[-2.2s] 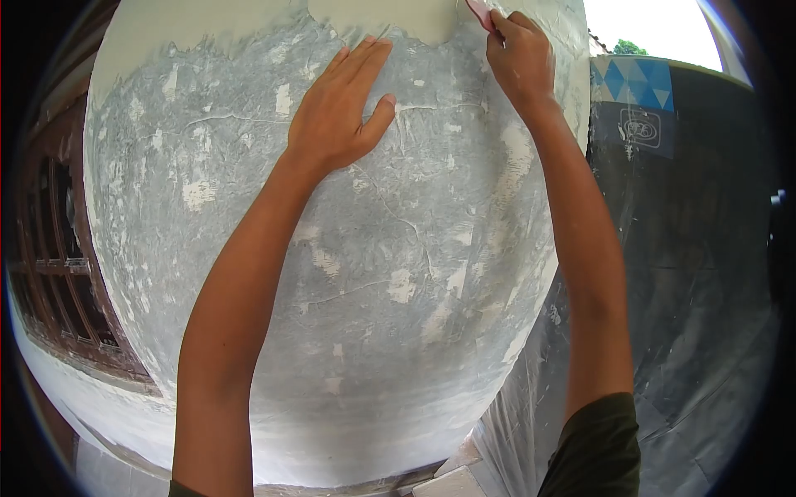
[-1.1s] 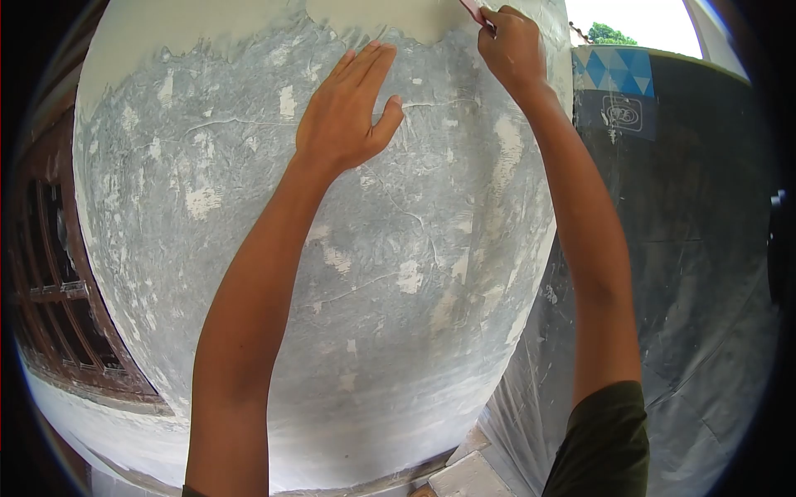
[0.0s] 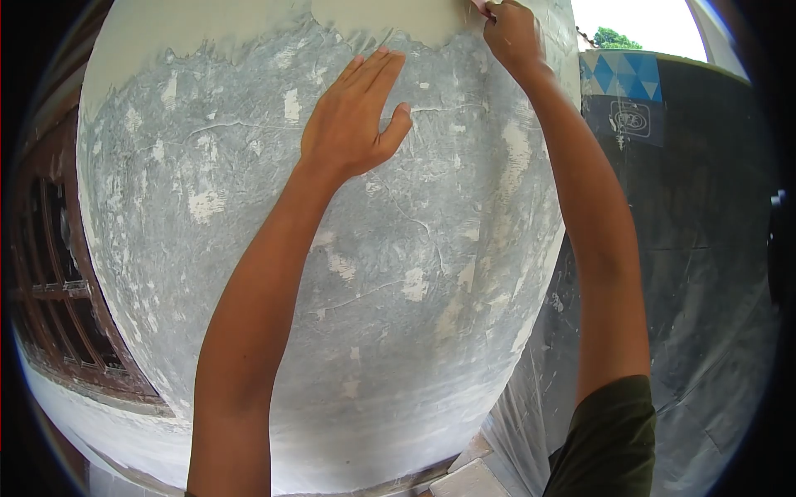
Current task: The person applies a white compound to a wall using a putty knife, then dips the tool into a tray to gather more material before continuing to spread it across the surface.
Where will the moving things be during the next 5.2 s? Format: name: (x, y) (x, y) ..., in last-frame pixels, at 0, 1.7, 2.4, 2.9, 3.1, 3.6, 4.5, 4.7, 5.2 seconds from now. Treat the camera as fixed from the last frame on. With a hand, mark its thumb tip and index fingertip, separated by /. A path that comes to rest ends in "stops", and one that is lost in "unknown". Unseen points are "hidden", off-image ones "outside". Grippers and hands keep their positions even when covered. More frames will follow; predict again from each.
red plastic putty knife: (480, 7) (474, 12) (453, 54) (464, 40) (466, 11) (467, 13) (487, 23) (465, 44) (479, 48)
right hand: (493, 22)/(489, 15) (489, 23)/(481, 15) (474, 80)/(467, 74) (479, 63)/(473, 60) (468, 12)/(465, 15) (482, 16)/(479, 21) (492, 36)/(488, 26) (479, 67)/(476, 58) (490, 77)/(487, 66)

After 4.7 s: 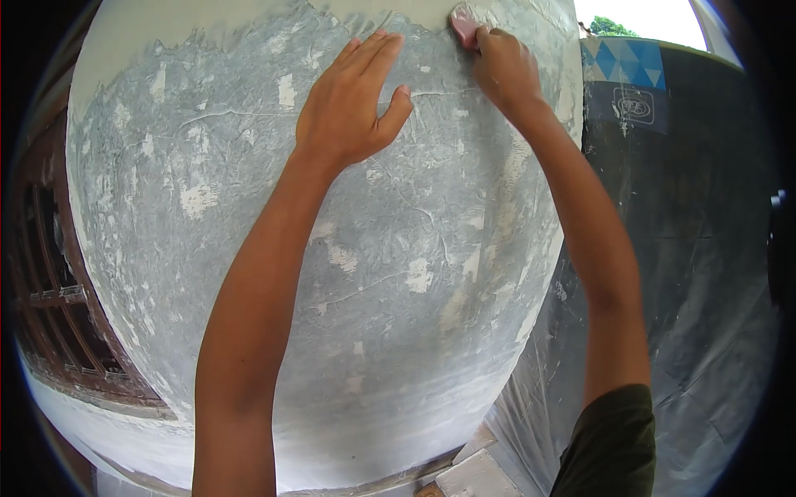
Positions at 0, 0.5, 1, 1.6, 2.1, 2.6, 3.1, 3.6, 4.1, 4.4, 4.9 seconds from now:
red plastic putty knife: (466, 27) (481, 31) (465, 25) (459, 46) (474, 47) (469, 53) (458, 41) (478, 21) (488, 28) (478, 21) (476, 19)
right hand: (481, 51)/(478, 42) (492, 61)/(489, 50) (478, 51)/(474, 45) (479, 65)/(469, 60) (487, 74)/(483, 61) (484, 81)/(476, 75) (475, 74)/(469, 66) (491, 51)/(486, 41) (503, 57)/(497, 51) (494, 47)/(489, 40) (494, 46)/(486, 38)

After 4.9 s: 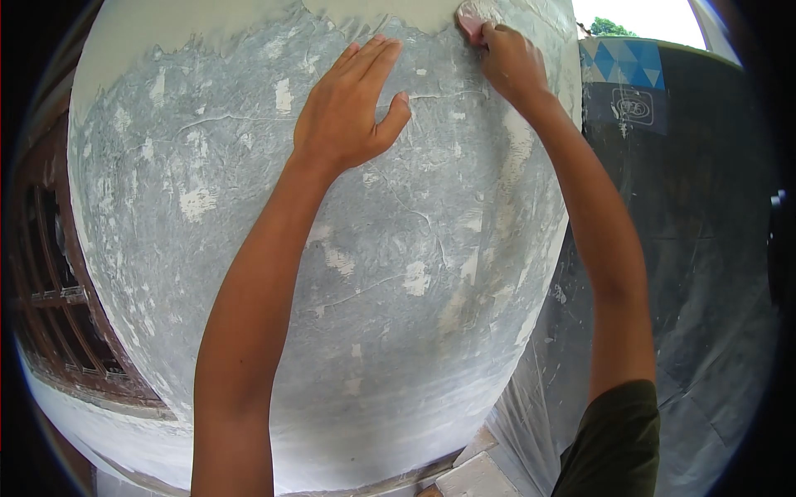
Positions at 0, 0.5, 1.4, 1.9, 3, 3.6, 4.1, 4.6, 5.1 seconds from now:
red plastic putty knife: (473, 21) (459, 26) (480, 12) (477, 17) (467, 35) (485, 8) (480, 8) (474, 6) (451, 14)
right hand: (490, 48)/(483, 40) (478, 50)/(473, 42) (496, 37)/(488, 28) (492, 43)/(486, 35) (484, 65)/(478, 54) (495, 20)/(490, 15) (496, 27)/(489, 18) (492, 30)/(488, 24) (472, 39)/(465, 31)

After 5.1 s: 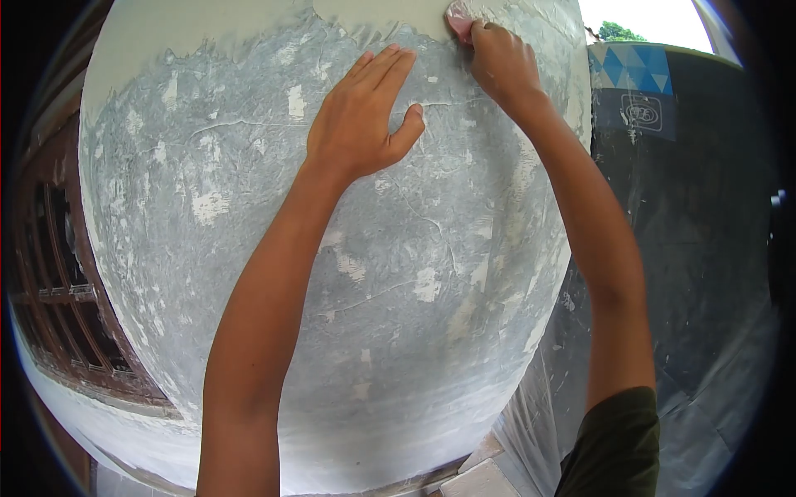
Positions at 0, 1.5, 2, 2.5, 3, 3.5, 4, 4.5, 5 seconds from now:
red plastic putty knife: (461, 21) (469, 53) (452, 53) (444, 57) (474, 79) (459, 69) (458, 57) (457, 49) (474, 19)
right hand: (482, 46)/(475, 38) (491, 77)/(487, 65) (474, 76)/(470, 66) (469, 80)/(467, 71) (492, 105)/(490, 100) (480, 84)/(475, 81) (479, 81)/(472, 78) (474, 79)/(471, 73) (483, 31)/(480, 34)

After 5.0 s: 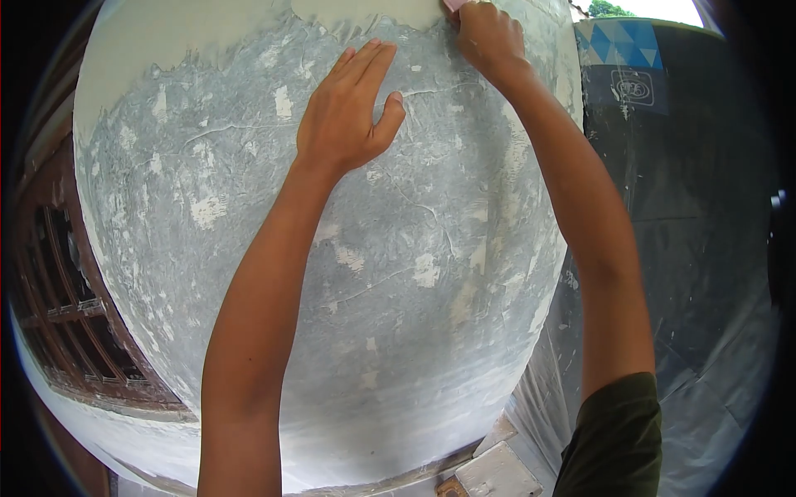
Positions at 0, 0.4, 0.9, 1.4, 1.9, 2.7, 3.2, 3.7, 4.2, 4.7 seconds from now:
red plastic putty knife: (454, 5) (465, 16) (434, 30) (538, 237) (546, 403) (501, 484) (469, 495) outside outside (477, 491)
left hand: (387, 92)/(395, 45) (374, 81)/(380, 29) (375, 80)/(374, 30) (401, 161)/(407, 107) (517, 379)/(528, 349) (490, 454)/(493, 442) (461, 475)/(466, 466) (456, 480)/(460, 471) (456, 487)/(461, 478) (451, 490)/(454, 480)
right hand: (463, 17)/(461, 19) (473, 45)/(466, 36) (450, 57)/(443, 50) (546, 249)/(534, 241) (549, 410)/(545, 404) (500, 492)/(499, 494) outside outside outside (485, 496)/(480, 493)

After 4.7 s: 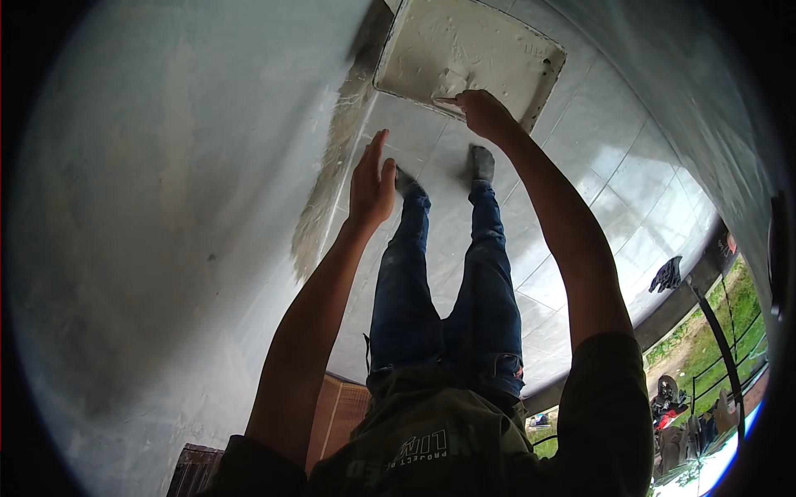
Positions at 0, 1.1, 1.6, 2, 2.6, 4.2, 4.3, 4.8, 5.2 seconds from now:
red plastic putty knife: (450, 102) (473, 61) (472, 61) (466, 89) (493, 69) (465, 133) (466, 141) (488, 132) (479, 105)
left hand: (390, 161)/(383, 130) (388, 166)/(382, 137) (400, 164)/(394, 136) (401, 166)/(395, 137) (405, 165)/(400, 134) (417, 176)/(412, 145) (417, 175)/(411, 143) unknown
right hand: (471, 107)/(458, 102) (485, 76)/(482, 65) (485, 73)/(482, 67) (483, 100)/(477, 91) (505, 84)/(501, 76) (472, 151)/(467, 138) (477, 159)/(468, 145) (504, 141)/(496, 129) (495, 114)/(478, 102)

